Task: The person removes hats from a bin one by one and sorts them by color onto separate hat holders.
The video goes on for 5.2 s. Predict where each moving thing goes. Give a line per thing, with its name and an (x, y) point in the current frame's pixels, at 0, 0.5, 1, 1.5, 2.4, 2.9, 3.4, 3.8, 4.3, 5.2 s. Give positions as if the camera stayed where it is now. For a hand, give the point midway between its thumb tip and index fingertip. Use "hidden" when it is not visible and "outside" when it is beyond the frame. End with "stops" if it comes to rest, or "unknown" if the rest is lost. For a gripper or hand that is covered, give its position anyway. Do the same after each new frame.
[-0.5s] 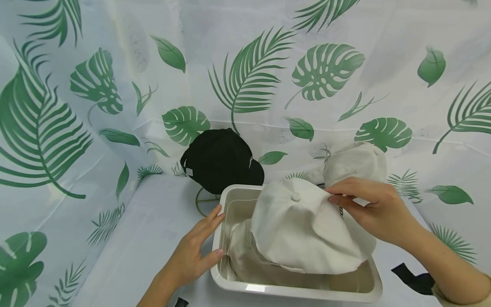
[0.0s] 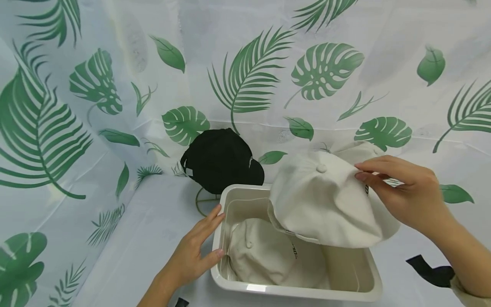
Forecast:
white baseball cap: (330, 201) (354, 174) (371, 148) (373, 140) (372, 149) (366, 163) (363, 169) (359, 172) (355, 175) (354, 174)
right hand: (367, 175) (393, 144) (418, 117) (421, 108) (416, 129) (409, 146) (403, 158) (395, 166) (391, 175) (397, 176)

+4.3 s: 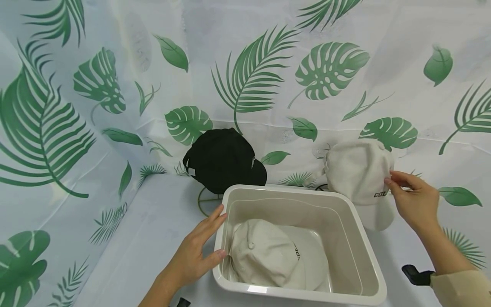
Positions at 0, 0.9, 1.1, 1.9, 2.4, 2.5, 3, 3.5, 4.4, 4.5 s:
right hand: (396, 177) (403, 178) (403, 174) (373, 179) (349, 192) (344, 194) (316, 209) (294, 232) (283, 258) (283, 259)

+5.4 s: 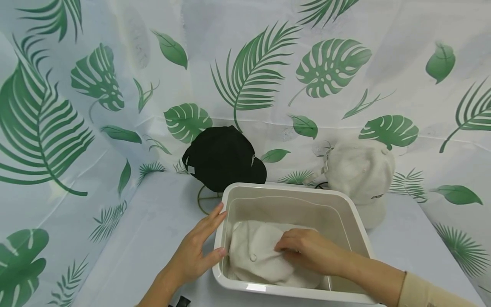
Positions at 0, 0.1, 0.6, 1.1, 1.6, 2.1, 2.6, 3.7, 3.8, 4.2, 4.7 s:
white baseball cap: (272, 254) (272, 255) (273, 254) (275, 252) (281, 247) (289, 242) (298, 231) (354, 176) (362, 168) (385, 147) (396, 142)
right hand: (288, 251) (289, 250) (292, 244) (296, 240) (304, 228) (315, 220) (333, 207) (410, 150) (418, 144) (446, 121) (451, 120)

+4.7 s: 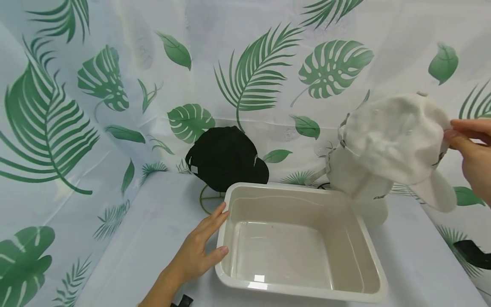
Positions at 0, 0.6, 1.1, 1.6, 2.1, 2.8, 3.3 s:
white baseball cap: (398, 142) (388, 152) (378, 160) (370, 167) (367, 171) (363, 173) (362, 174)
right hand: (454, 121) (437, 136) (422, 150) (412, 162) (407, 170) (403, 179) (404, 180)

